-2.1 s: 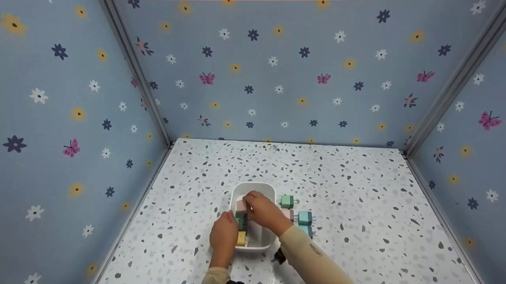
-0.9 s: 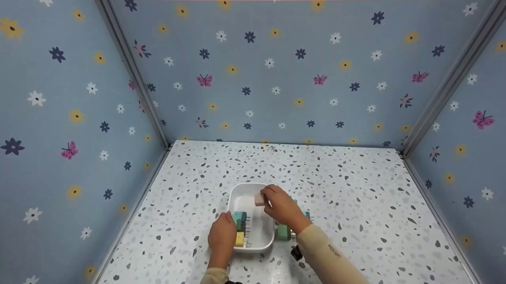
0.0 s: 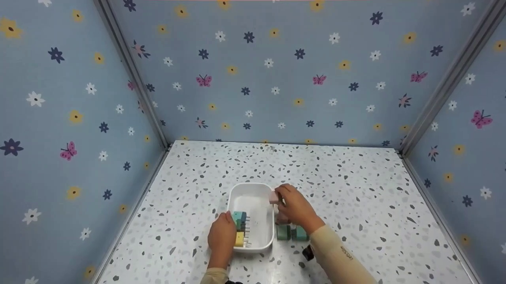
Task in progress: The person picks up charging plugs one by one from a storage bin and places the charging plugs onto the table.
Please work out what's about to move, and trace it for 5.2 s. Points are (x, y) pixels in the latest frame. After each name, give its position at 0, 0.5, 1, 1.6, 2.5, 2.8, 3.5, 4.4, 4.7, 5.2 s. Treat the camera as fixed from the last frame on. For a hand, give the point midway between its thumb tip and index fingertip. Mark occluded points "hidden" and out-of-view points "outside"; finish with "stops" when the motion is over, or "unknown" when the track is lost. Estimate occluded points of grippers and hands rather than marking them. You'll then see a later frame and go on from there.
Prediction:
pink charging plug: (274, 197) (279, 197) (286, 198) (293, 198) (299, 201) stops
right hand: (270, 193) (276, 193) (283, 194) (291, 194) (296, 196) (297, 195) (297, 197) (298, 197) (296, 193) (289, 192)

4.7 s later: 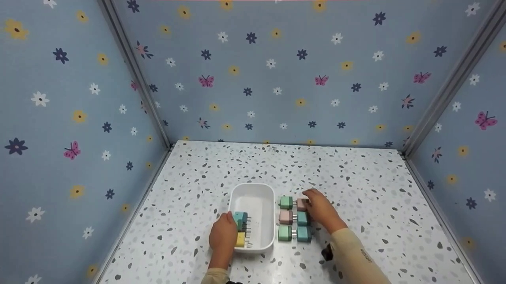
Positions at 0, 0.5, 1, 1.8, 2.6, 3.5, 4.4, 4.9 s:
right hand: (297, 193) (290, 193) (281, 197) (263, 200) (247, 209) (233, 219) (230, 218) (229, 218)

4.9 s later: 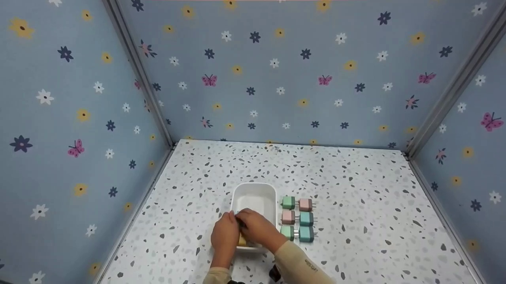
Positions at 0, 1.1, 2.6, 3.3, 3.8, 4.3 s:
green charging plug: (242, 223) (242, 220) (259, 221) (270, 221) (277, 222) (284, 223)
right hand: (231, 217) (239, 215) (254, 215) (265, 215) (272, 215) (280, 217)

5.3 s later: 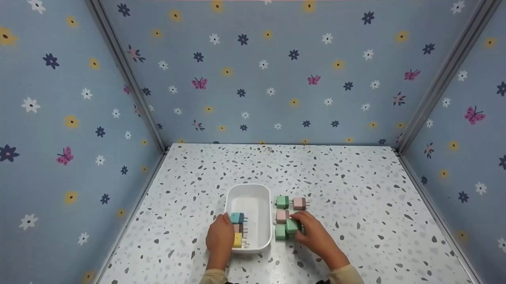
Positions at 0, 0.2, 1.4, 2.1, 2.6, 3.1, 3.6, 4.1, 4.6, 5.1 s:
green charging plug: (293, 226) (295, 226) (309, 228) (317, 230) (319, 232) stops
right hand: (287, 220) (290, 221) (304, 223) (312, 225) (315, 226) (315, 227) (315, 227) (313, 224) (306, 218) (297, 213)

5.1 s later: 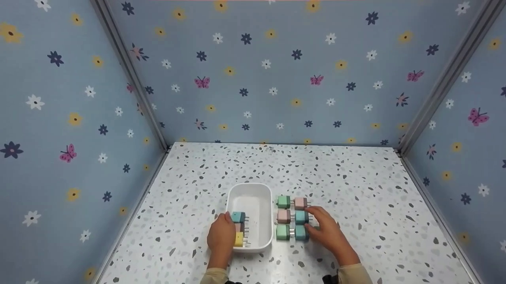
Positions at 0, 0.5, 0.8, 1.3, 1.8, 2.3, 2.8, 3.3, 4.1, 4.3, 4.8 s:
right hand: (298, 213) (281, 212) (270, 214) (251, 221) (240, 226) (233, 230) (229, 231) (228, 233) (229, 234) stops

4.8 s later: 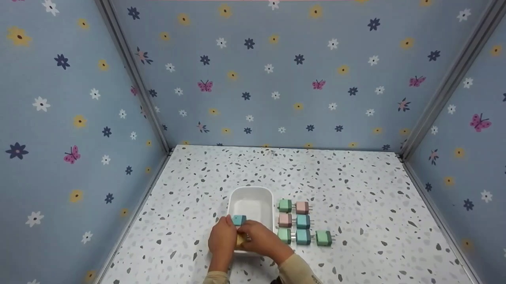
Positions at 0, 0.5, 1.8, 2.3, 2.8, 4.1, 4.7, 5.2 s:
yellow charging plug: (240, 239) (246, 235) (262, 226) (270, 224) (278, 222) (301, 219) (309, 220) (316, 219)
right hand: (233, 235) (239, 233) (257, 223) (263, 220) (271, 218) (294, 215) (302, 215) (308, 216)

